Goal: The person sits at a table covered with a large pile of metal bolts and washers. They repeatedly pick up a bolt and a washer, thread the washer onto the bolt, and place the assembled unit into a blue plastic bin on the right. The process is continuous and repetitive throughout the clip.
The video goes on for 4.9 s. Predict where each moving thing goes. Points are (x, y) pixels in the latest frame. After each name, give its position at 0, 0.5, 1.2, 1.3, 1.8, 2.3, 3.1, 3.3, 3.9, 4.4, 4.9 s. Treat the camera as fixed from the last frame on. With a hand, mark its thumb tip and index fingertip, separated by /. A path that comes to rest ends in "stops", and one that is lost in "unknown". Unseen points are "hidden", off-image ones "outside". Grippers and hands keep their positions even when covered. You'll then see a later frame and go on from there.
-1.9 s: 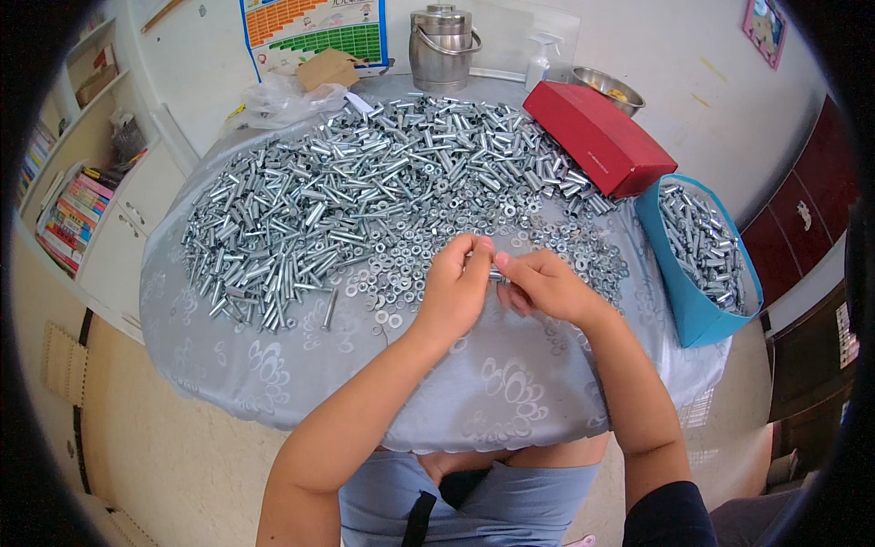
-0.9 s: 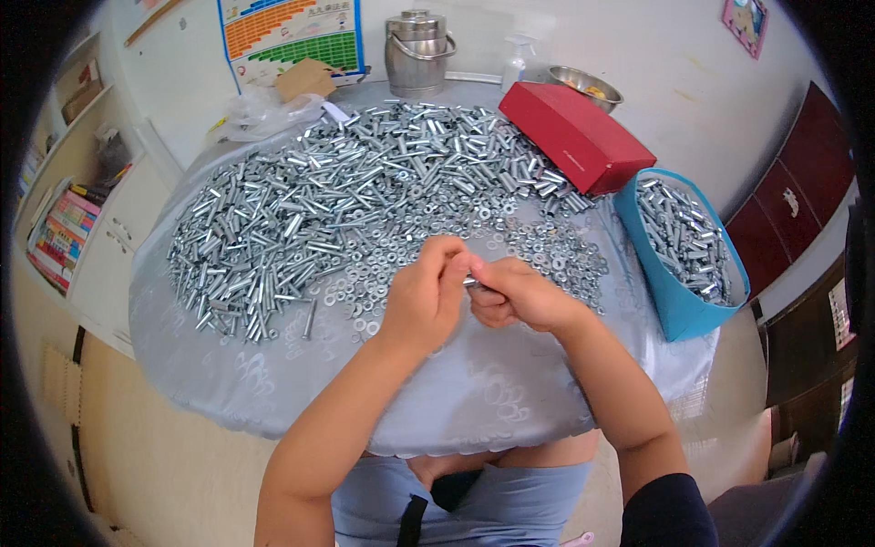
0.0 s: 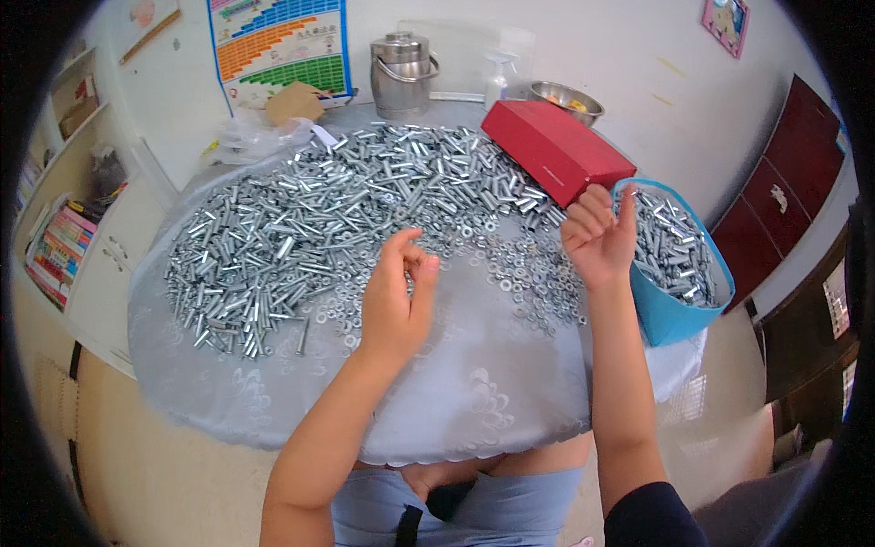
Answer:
silver threaded bolt: hidden hidden hidden hidden (420, 279) (439, 283) (426, 274) (438, 284) (433, 280) (424, 275) (427, 275)
silver metal sleeve: hidden hidden (358, 197) (362, 185) (438, 266) (444, 274) (424, 277) (435, 285) (431, 282) (422, 276) (425, 277)
left hand: (430, 261)/(413, 232) (311, 215)/(316, 211) (337, 204)/(333, 202) (343, 194)/(339, 189) (418, 250)/(422, 261) (429, 267)/(440, 290) (413, 256)/(406, 305) (423, 264)/(415, 313) (420, 262)/(411, 311) (411, 256)/(403, 304) (414, 258)/(407, 306)
right hand: (630, 182)/(612, 210) (376, 214)/(373, 206) (367, 200)/(367, 188) (366, 191)/(368, 178) (439, 273)/(437, 260) (455, 258)/(450, 252) (489, 265)/(486, 251) (486, 268)/(484, 254) (477, 277)/(487, 266) (482, 285)/(488, 275) (478, 293)/(482, 281)

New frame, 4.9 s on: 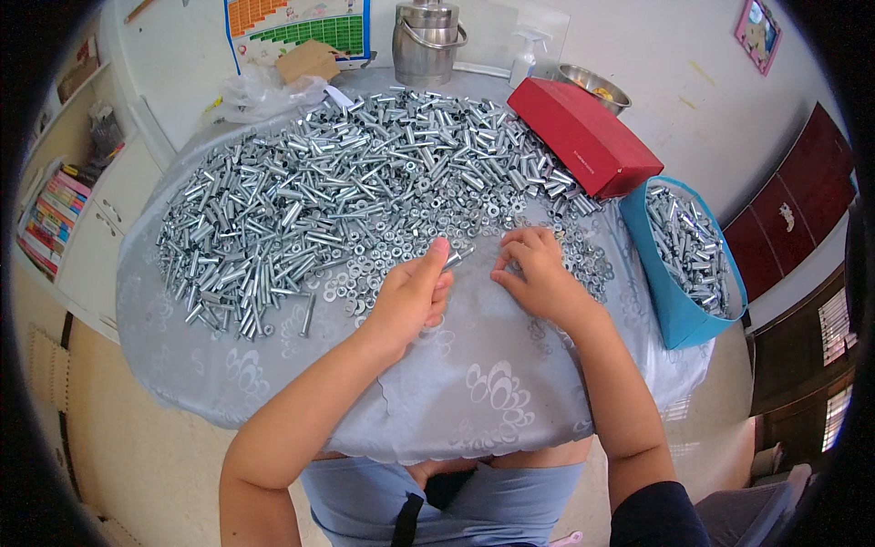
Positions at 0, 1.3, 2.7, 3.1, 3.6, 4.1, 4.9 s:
silver threaded bolt: (455, 257) (456, 259) (457, 260) (453, 257) (470, 276) stops
silver metal sleeve: (453, 258) (454, 260) (455, 262) (450, 259) (467, 278) stops
flat silver washer: hidden hidden hidden hidden (493, 267) (482, 262) (475, 269)
left hand: (442, 237)/(429, 290) (443, 241)/(434, 289) (445, 242)/(433, 292) (440, 240)/(434, 288) (462, 257)/(445, 301) (458, 255)/(444, 300) (454, 247)/(443, 301)
right hand: (500, 278)/(505, 266) (504, 282)/(509, 272) (505, 275)/(504, 266) (504, 273)/(498, 258) (500, 263)/(496, 243) (494, 265)/(488, 249) (484, 278)/(477, 256)

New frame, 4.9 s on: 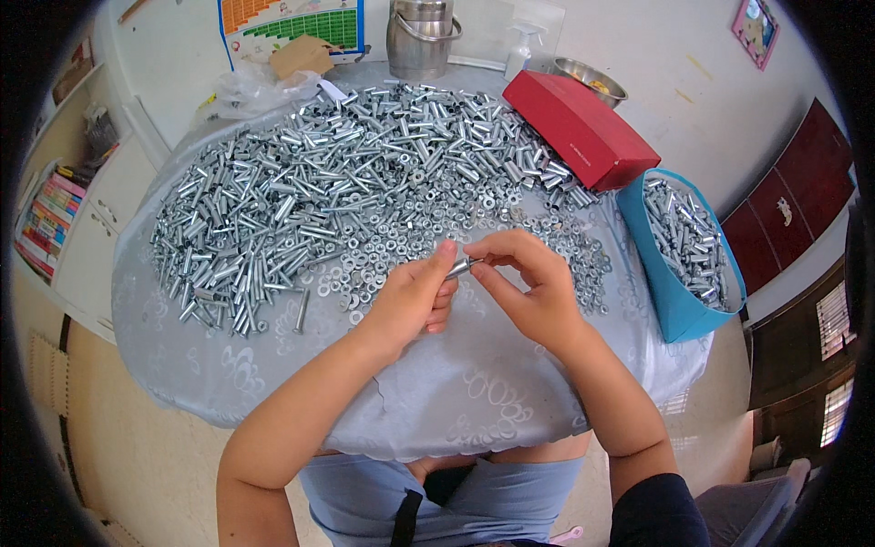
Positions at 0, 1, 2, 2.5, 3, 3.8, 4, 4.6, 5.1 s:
left hand: (449, 239)/(439, 294) (459, 265)/(464, 283) (465, 270)/(467, 289) (460, 267)/(462, 287) (456, 264)/(463, 281) (453, 262)/(457, 278) (455, 257)/(454, 277) (416, 221)/(430, 233) (425, 227)/(437, 241)
right hand: (480, 270)/(472, 248) (531, 233)/(529, 224) (500, 245)/(496, 224) (510, 257)/(505, 248) (478, 267)/(474, 258) (472, 274)/(469, 263) (472, 274)/(469, 263) (487, 251)/(483, 236) (463, 255)/(458, 233)

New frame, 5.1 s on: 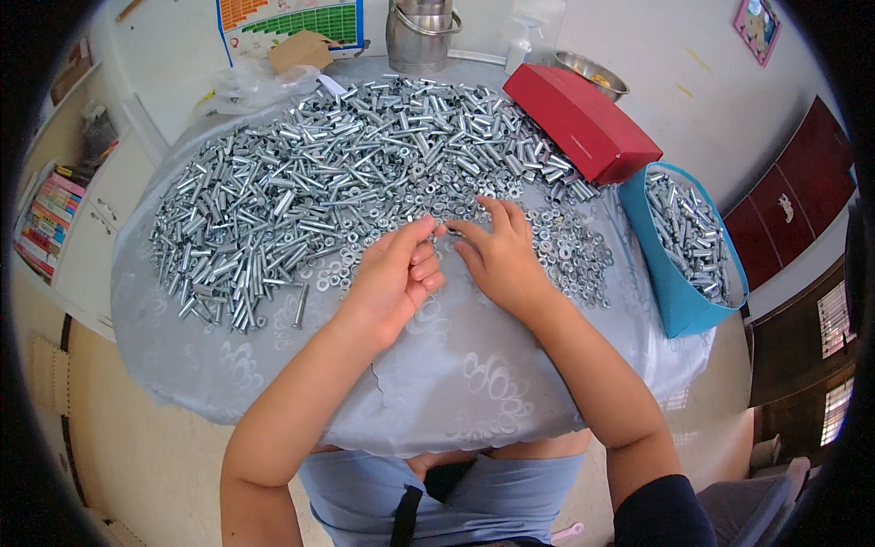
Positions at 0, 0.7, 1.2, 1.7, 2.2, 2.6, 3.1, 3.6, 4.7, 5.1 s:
silver threaded bolt: hidden hidden hidden (454, 254) (448, 260) (423, 261) stops
silver hex nut: hidden (469, 233) (463, 242) (462, 248) (459, 255) (469, 258) (460, 271) stops
left hand: (425, 220)/(438, 234) (446, 239)/(454, 252) (449, 243)/(443, 261) (449, 239)/(444, 263) (445, 230)/(445, 261) (456, 239)/(456, 258) (455, 249)/(451, 263) (451, 247)/(442, 268) stops
right hand: (464, 248)/(459, 226) (476, 247)/(478, 228) (469, 254)/(468, 234) (465, 265)/(464, 241) (463, 271)/(462, 242) (468, 269)/(471, 251) (468, 264)/(471, 296) (442, 319)/(464, 316) (463, 276)/(464, 266) (454, 291)/(456, 299)

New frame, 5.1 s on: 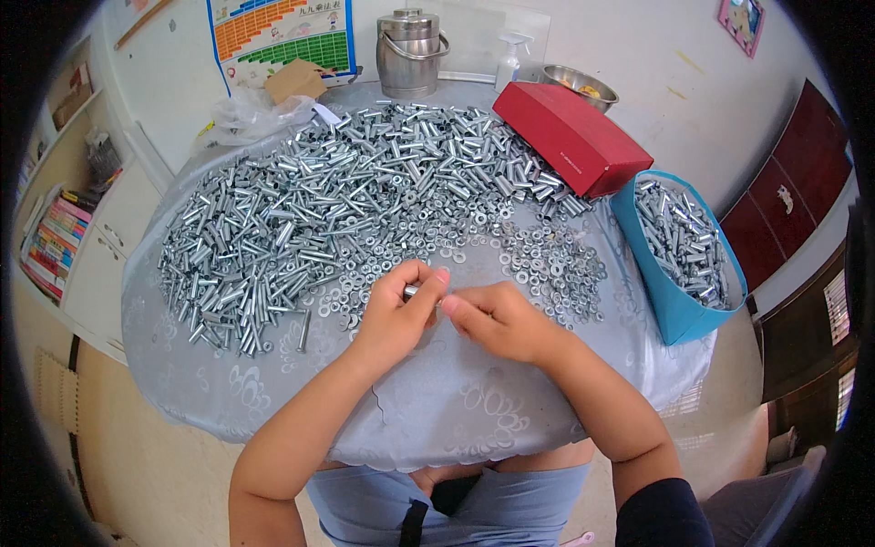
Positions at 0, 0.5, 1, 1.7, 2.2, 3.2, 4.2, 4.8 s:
silver threaded bolt: (414, 293) (418, 294) (423, 295) (417, 293) (459, 324) hidden hidden hidden
left hand: (443, 273)/(437, 294) (445, 275)/(440, 297) (446, 276)/(441, 295) (440, 275)/(435, 295) (447, 314)/(436, 311) (456, 289)/(441, 268) (478, 301)/(457, 272) (426, 254)/(409, 228)
right hand: (446, 314)/(450, 321) (448, 311)/(464, 312) (451, 295)/(459, 322) (448, 291)/(462, 331) (452, 293)/(495, 328) (476, 156)/(470, 143) (457, 146)/(459, 145) (469, 129)/(469, 130)

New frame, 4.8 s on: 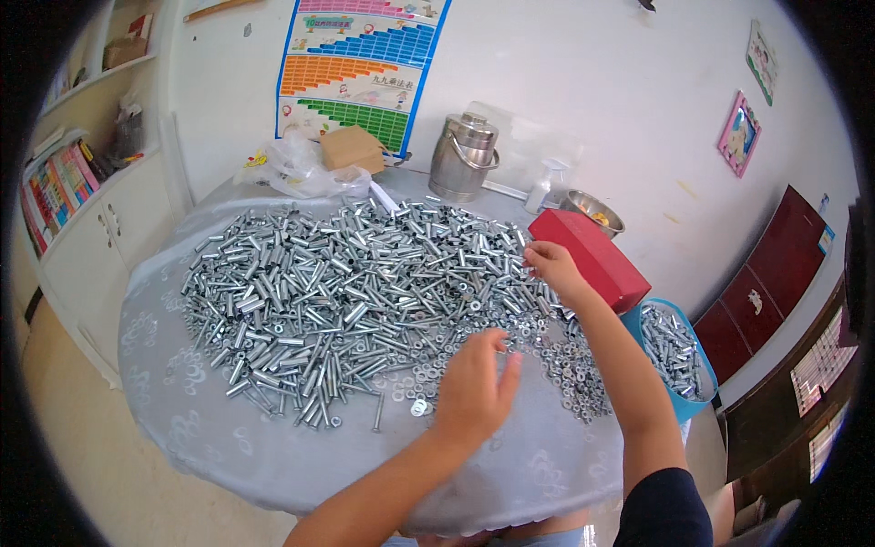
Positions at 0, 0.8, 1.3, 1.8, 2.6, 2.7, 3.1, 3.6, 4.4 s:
silver expansion bolt with nut: (522, 242) (509, 379) (508, 382) (508, 394) (508, 396) (509, 397) (509, 401) (555, 351) hidden
left hand: (515, 360)/(501, 338) (512, 385)/(502, 376) (503, 371)/(483, 388) (507, 374)/(482, 397) (506, 376)/(483, 399) (503, 376)/(481, 399) (507, 378)/(482, 400) (491, 370)/(477, 387) (483, 369)/(472, 391)
right hand: (523, 251)/(518, 250) (526, 374)/(519, 359) (514, 390)/(512, 406) (516, 385)/(509, 407) (509, 402)/(507, 420) (505, 408)/(508, 421) (500, 420)/(505, 428) (574, 350)/(555, 368) (619, 316)/(600, 316)

